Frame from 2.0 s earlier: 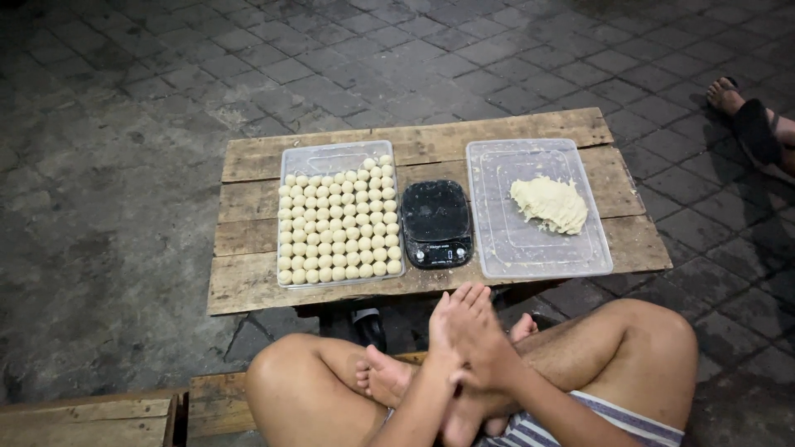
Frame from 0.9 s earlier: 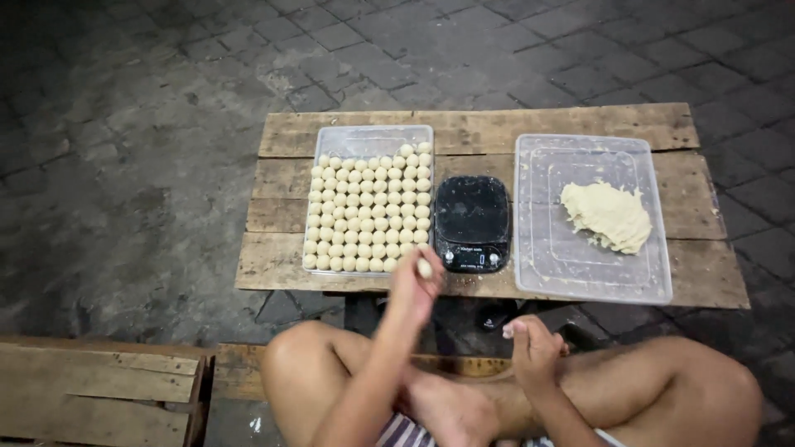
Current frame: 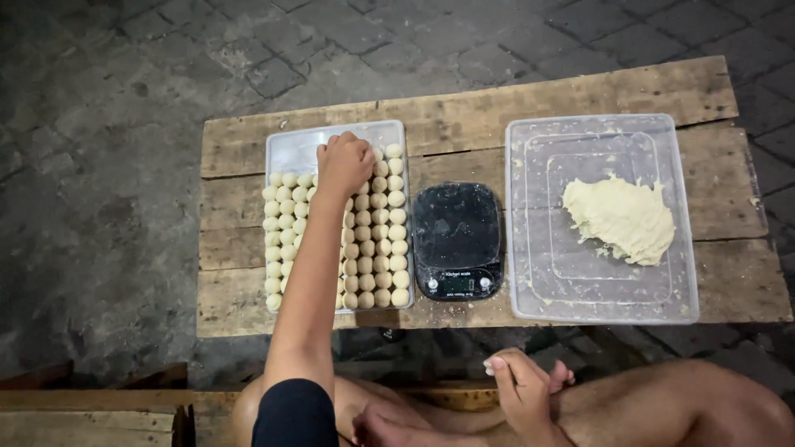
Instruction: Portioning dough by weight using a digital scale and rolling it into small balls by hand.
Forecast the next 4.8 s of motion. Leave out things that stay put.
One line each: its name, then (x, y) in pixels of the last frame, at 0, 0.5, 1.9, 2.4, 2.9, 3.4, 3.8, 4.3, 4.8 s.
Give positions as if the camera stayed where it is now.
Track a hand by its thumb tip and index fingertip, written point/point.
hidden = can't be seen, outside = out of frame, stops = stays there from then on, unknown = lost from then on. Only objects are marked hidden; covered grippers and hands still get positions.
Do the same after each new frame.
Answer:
small dough portion: hidden hidden hidden hidden (619, 282) (490, 255) (453, 250) stops
left hand: (365, 151)/(366, 155) (367, 157)/(376, 142) (584, 338)/(563, 330) (581, 335)/(557, 327) (572, 328)/(551, 321) (567, 320)/(543, 318) (566, 313)/(542, 318) (577, 324)/(560, 313) (577, 324)/(555, 313)
right hand: (496, 361)/(490, 366) (495, 359)/(488, 364) (643, 267)/(655, 258) (638, 276)/(658, 260) (624, 286)/(627, 275) (496, 254)/(493, 244) (462, 232)/(464, 224) (610, 266)/(622, 244) (611, 258)/(618, 258)

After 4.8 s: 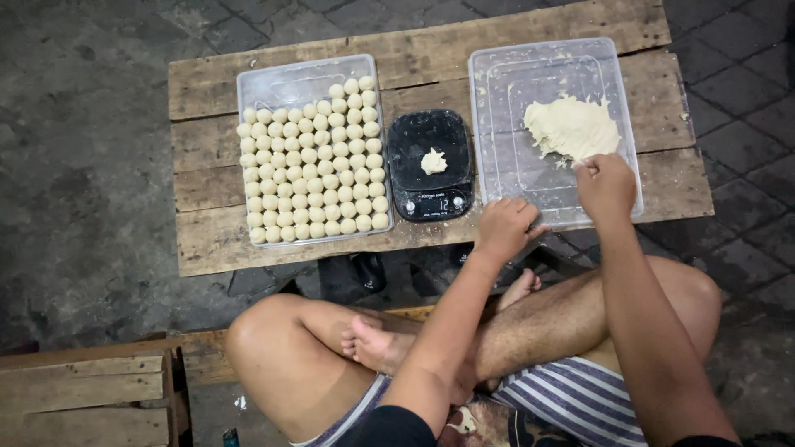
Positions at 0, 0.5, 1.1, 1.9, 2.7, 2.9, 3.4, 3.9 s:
right hand: (577, 169)/(584, 170) (446, 163)/(449, 164) (560, 156)/(564, 142) (585, 150)/(600, 137) (554, 170)/(560, 171) (566, 164)/(564, 157) (540, 168)/(558, 151) (443, 159)/(446, 160)

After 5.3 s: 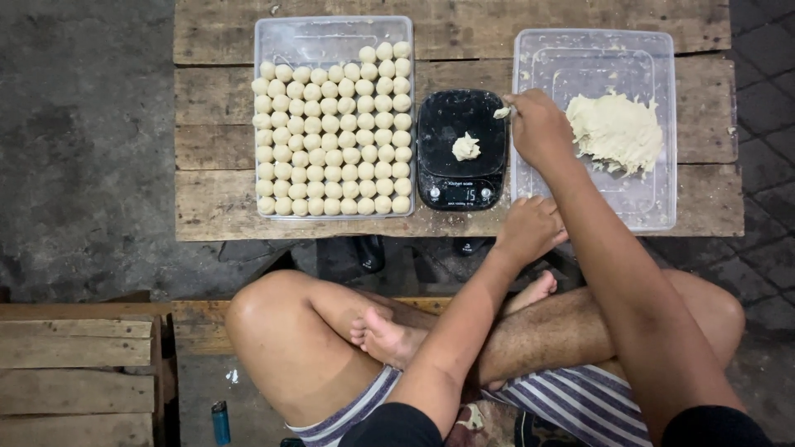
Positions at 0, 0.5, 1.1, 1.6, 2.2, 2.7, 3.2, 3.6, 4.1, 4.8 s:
small dough portion: (466, 148) (466, 148) (500, 106) (498, 239) (496, 438) outside (489, 386) (471, 329) (455, 276) hidden
left hand: (569, 231)/(553, 222) (565, 232)/(548, 229) (564, 227)/(556, 225) (469, 255)/(477, 257) (479, 402)/(510, 372) (503, 441)/(538, 389) (463, 285)/(492, 251) (445, 309)/(447, 268) (444, 246)/(475, 232) (436, 266)/(445, 233)
right hand: (519, 117)/(506, 102) (491, 132)/(493, 132) (505, 111)/(502, 110) (474, 317)/(478, 292) outside/(510, 415) outside (460, 403)/(441, 330) (458, 292)/(461, 239) (436, 282)/(455, 238) (431, 309)/(449, 230)

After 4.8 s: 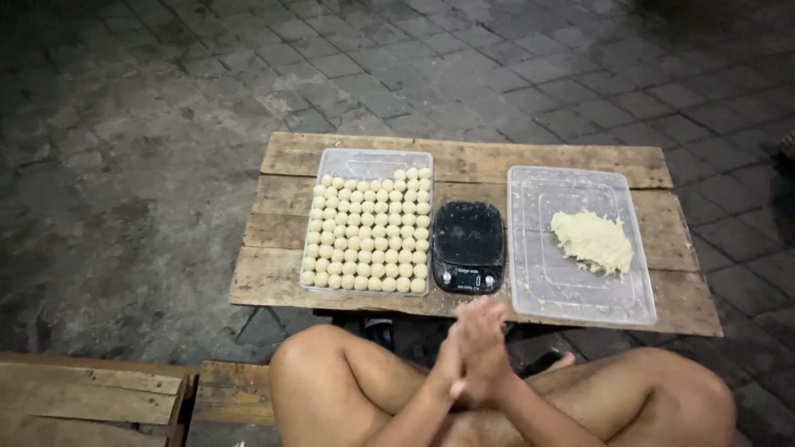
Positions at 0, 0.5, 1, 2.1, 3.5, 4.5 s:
small dough portion: hidden hidden (443, 320) hidden (393, 170) (393, 170)
left hand: (463, 345)/(470, 318) (483, 352)/(490, 321) (434, 294)/(449, 308) (403, 166)/(406, 145) (571, 306)/(554, 301) (570, 307)/(554, 301)
right hand: (465, 361)/(477, 300) (475, 348)/(481, 295) (477, 304)/(489, 300) (468, 305)/(464, 300) (600, 261)/(598, 259) (600, 249)/(614, 238)

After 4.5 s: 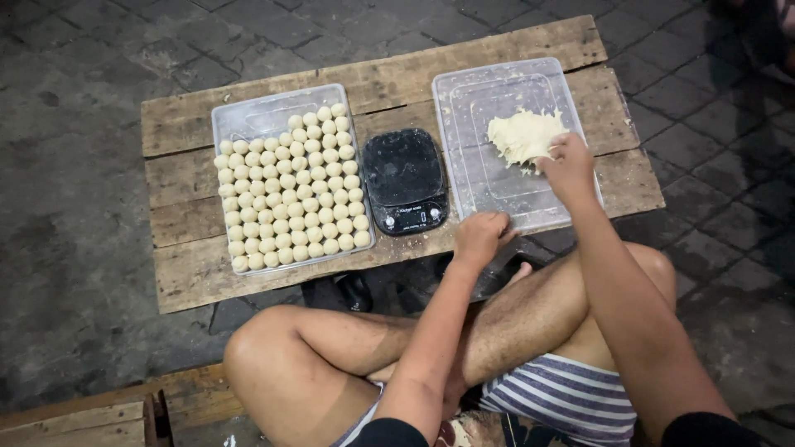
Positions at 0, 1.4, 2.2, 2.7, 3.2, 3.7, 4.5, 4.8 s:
small dough portion: hidden (461, 232) (414, 176) stops
left hand: (516, 232)/(499, 230) (453, 223)/(454, 219) (413, 173)/(417, 159) (486, 282)/(490, 257) (504, 275)/(495, 231) (498, 271)/(493, 242) (495, 269)/(502, 234) (492, 279)/(500, 232)
right hand: (540, 162)/(552, 146) (470, 230)/(466, 221) (560, 161)/(560, 158) (536, 168)/(544, 165) (510, 171)/(509, 171) (417, 178)/(421, 174) (540, 163)/(545, 160) (533, 162)/(539, 162)

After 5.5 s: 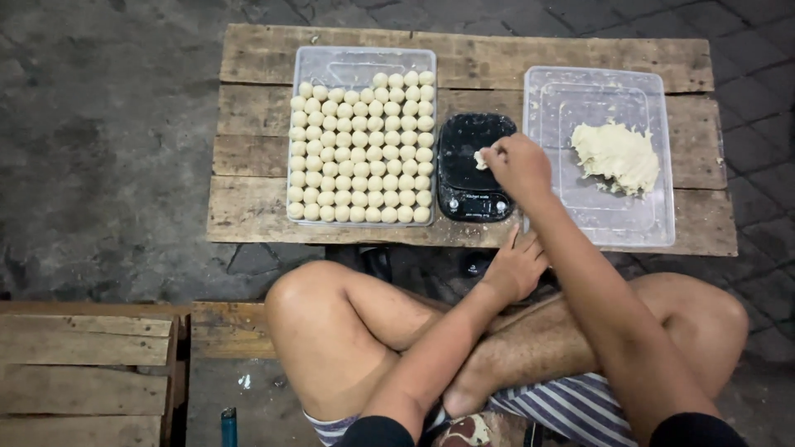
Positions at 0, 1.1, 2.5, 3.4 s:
left hand: (536, 273)/(550, 248) (536, 278)/(564, 236) (534, 276)/(565, 242) (499, 170)/(511, 142)
right hand: (489, 160)/(497, 158) (581, 193)/(583, 191) (614, 173)/(624, 178) (600, 212)/(607, 201)

